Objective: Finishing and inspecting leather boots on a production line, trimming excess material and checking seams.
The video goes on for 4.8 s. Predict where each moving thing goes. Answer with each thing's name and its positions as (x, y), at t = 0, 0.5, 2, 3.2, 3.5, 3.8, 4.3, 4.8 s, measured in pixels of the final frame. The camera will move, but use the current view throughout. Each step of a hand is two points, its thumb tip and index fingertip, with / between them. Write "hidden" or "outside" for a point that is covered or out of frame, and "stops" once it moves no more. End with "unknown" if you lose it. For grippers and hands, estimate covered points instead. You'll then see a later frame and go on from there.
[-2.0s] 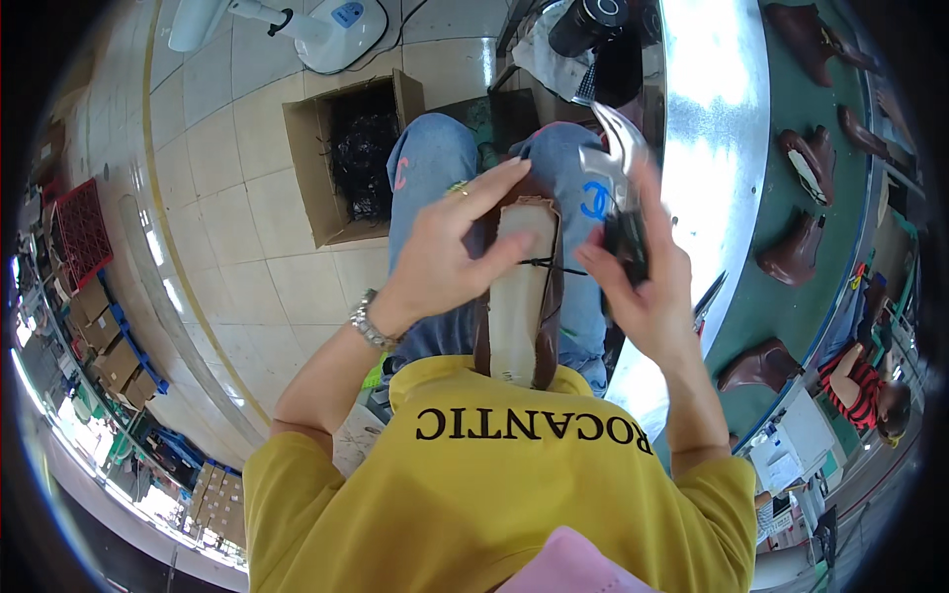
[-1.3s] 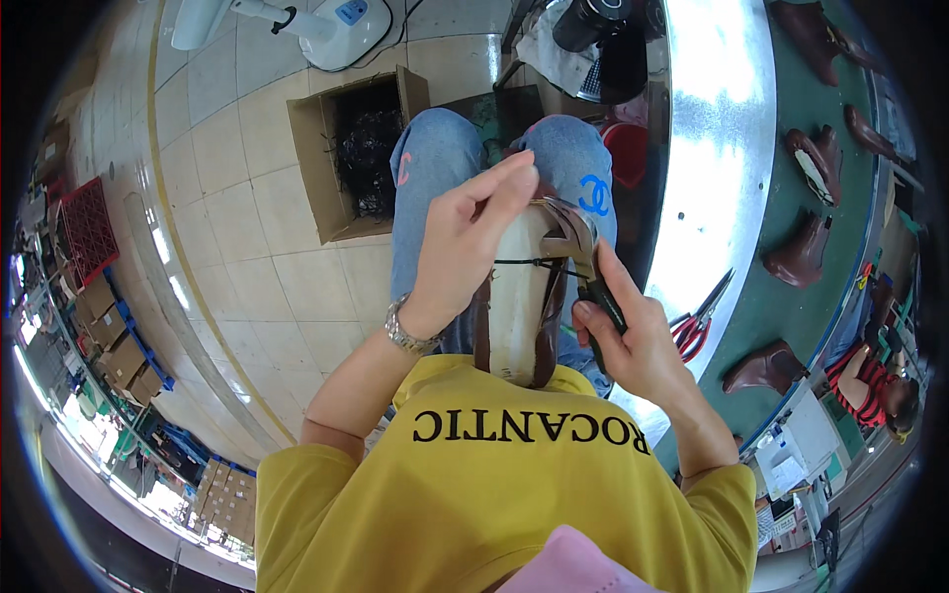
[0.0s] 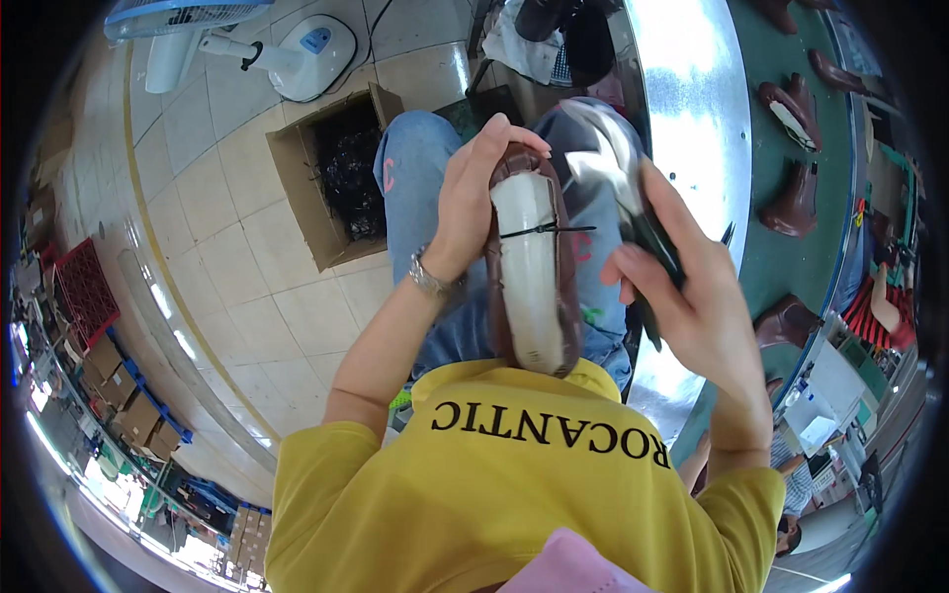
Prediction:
brown leather ankle boot: (531, 259) (600, 217) (540, 261) (522, 261) (521, 283) (530, 294) (530, 294) (597, 121)
green-handled lasting pliers: (630, 208) (574, 238) (747, 196) (711, 221) (711, 221) (711, 221) (718, 203) (793, 296)
red-handled scissors: (727, 240) (727, 240) (727, 240) (570, 416) (637, 395) (705, 320) (708, 338) (708, 338)
black zip tie: (543, 228) (590, 194) (546, 206) (528, 200) (528, 200) (528, 210) hidden hidden
left hand: (497, 126)/(540, 145) (496, 155)/(508, 149) (463, 85)/(501, 71) (487, 256)/(474, 227) (513, 257)/(489, 214) (520, 250)/(515, 240) (449, 231)/(430, 176) (602, 85)/(579, 56)
right hand: (624, 258)/(627, 163) (597, 287)/(589, 203) (723, 203)/(751, 163) (585, 367)/(555, 363) (614, 357)/(613, 362) (694, 311)/(700, 311) (688, 160)/(722, 155) (730, 229)/(731, 171)

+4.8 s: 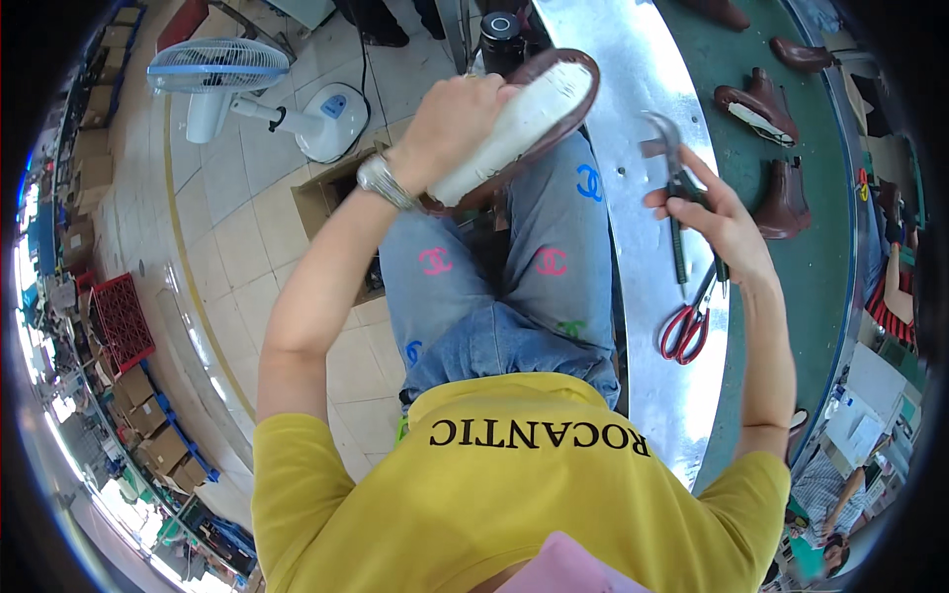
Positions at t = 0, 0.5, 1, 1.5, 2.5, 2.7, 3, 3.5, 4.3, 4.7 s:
brown leather ankle boot: (515, 129) (533, 152) (519, 145) (525, 147) (522, 160) (517, 157) (519, 158) (450, 265) (466, 264) (466, 261)
green-handled lasting pliers: (679, 190) (592, 165) (556, 78) (573, 148) (463, 184) (455, 161) (441, 183) (345, 320) (344, 325) (378, 313)
left hand: (519, 101)/(503, 83) (540, 192)/(529, 119) (534, 174)/(527, 125) (521, 146)/(515, 97) (532, 198)/(511, 137) (480, 187)/(470, 141) (481, 205)/(472, 146) (460, 284)/(423, 242) (460, 314)/(454, 255) (441, 245)/(459, 212)
right hand: (674, 199)/(670, 148) (610, 196)/(598, 138) (609, 111)/(601, 43) (615, 162)/(601, 105) (570, 179)/(546, 109) (541, 186)/(524, 112) (528, 200)/(517, 128) (558, 297)/(561, 209) (517, 310)/(460, 272) (525, 324)/(472, 281)

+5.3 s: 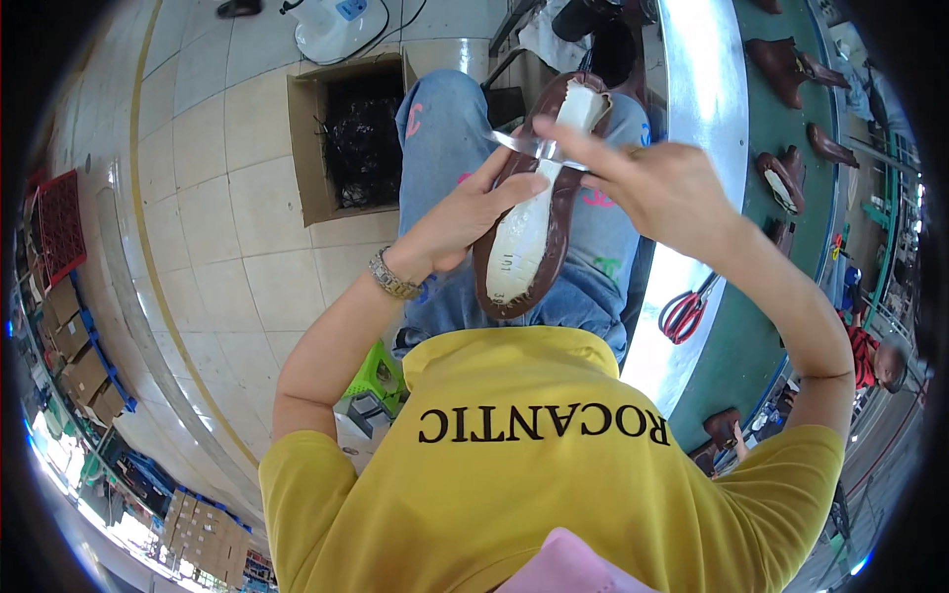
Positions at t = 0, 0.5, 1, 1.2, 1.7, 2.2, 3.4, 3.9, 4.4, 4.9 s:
brown leather ankle boot: (540, 196) (543, 195) (546, 193) (548, 195) (553, 193) (549, 186) (535, 198) (559, 185) (555, 234) (559, 215)
green-handled lasting pliers: (560, 156) (564, 189) (583, 250) (578, 244) (551, 218) (514, 291) (627, 140) (683, 182) (687, 202) (687, 202)
left hand: (542, 179)/(533, 140) (525, 233)/(517, 169) (499, 204)/(522, 179) (508, 202)/(521, 175) (538, 271)/(529, 198) (537, 297)/(539, 269) (571, 226)/(551, 147) (555, 273)/(549, 142) (591, 310)/(556, 219) (575, 290)/(540, 218)
right hand: (590, 176)/(546, 110) (582, 222)/(541, 150) (629, 256)/(541, 242) (627, 249)/(543, 239) (596, 246)/(516, 199) (575, 294)/(504, 272) (662, 202)/(680, 132) (666, 196)/(684, 163) (567, 197)/(581, 170) (607, 160)/(577, 129)

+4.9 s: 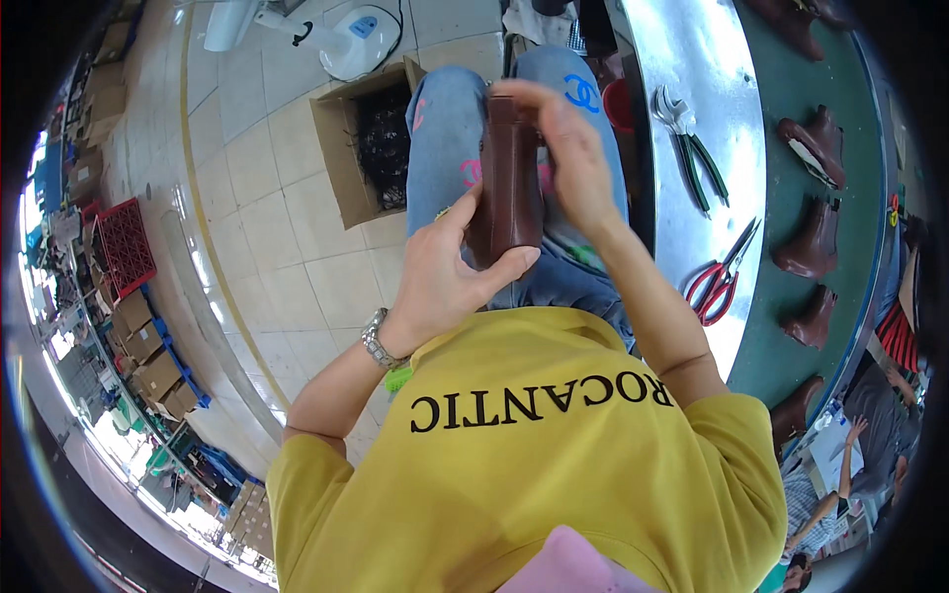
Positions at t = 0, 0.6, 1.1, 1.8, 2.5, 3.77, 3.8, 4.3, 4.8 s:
brown leather ankle boot: (509, 181) (433, 165) (681, 157) (685, 174) (774, 388) (786, 409) stops
brown leather ankle boot: (814, 148) (814, 148) (814, 148) (814, 148) (814, 148) (581, 44) (564, 46) (536, 143) (534, 166)
left hand: (531, 258)/(497, 188) (385, 208)/(396, 157) (575, 232)/(618, 185) (619, 261)/(663, 226) (622, 198)/(659, 152) (666, 125)/(617, 44) (631, 125)/(581, 43) (526, 232)/(497, 114) (531, 236)/(515, 148)
right hand: (538, 114)/(513, 92) (490, 235)/(507, 153) (764, 187)/(787, 99) (776, 138)/(784, 109) (766, 394)/(763, 414) (703, 187)/(712, 135) (669, 189)/(692, 132) (550, 231)/(571, 149) (566, 226)/(589, 156)

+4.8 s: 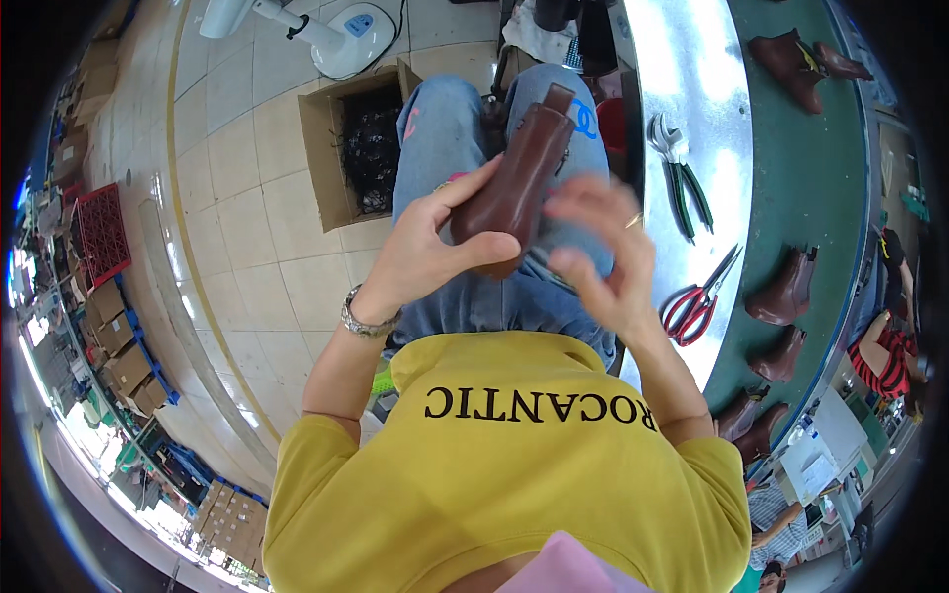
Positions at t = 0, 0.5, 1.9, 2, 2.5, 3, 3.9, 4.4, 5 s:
brown leather ankle boot: (516, 181) (509, 219) (492, 254) (498, 275) (480, 247) (455, 197) (522, 191) stops
green-handled lasting pliers: (679, 175) (679, 175) (679, 175) (679, 175) (679, 175) (679, 175) (679, 175) (679, 175) (609, 144)
black zip tie: hidden hidden hidden hidden hidden (449, 180) (507, 126) (505, 132) (503, 135)
left hand: (514, 256)/(500, 165) (528, 282)/(512, 220) (477, 312)/(459, 212) (480, 310)/(461, 233) (485, 296)/(454, 226) (447, 239)/(448, 190) (491, 100)/(476, 67) (477, 88)/(475, 59) (479, 91)/(489, 63)
right hand: (549, 246)/(575, 179) (495, 179)/(514, 174) (515, 264)/(518, 216) (504, 282)/(501, 236) (497, 242)/(484, 218) (518, 102)/(517, 68) (521, 82)/(512, 58) (541, 98)/(533, 75) (615, 169)/(596, 140)

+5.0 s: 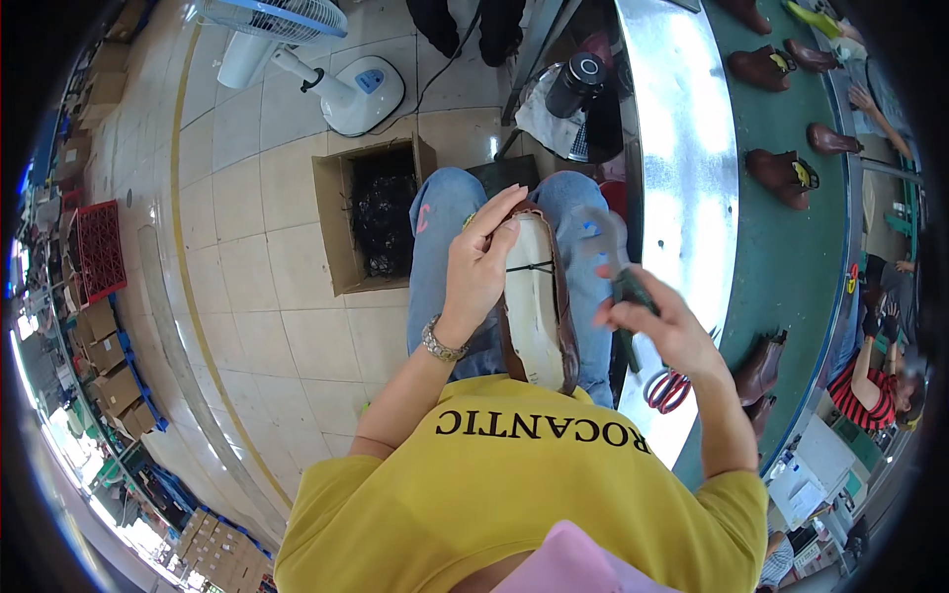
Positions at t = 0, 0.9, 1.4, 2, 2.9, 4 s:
green-handled lasting pliers: (618, 282) (569, 278) (571, 269) (582, 258) (549, 245) (656, 322)
red-handled scissors: (675, 381) (675, 381) (675, 381) (675, 381) (675, 381) (585, 390)
left hand: (514, 224)/(523, 193) (514, 223)/(525, 194) (513, 222)/(523, 194) (521, 214)/(517, 192) (514, 243)/(502, 187) (500, 306)/(484, 327)
right hand: (621, 307)/(607, 271) (585, 313)/(576, 251) (581, 301)/(577, 239) (607, 301)/(585, 230) (578, 269)/(561, 201) (599, 418)/(574, 396)

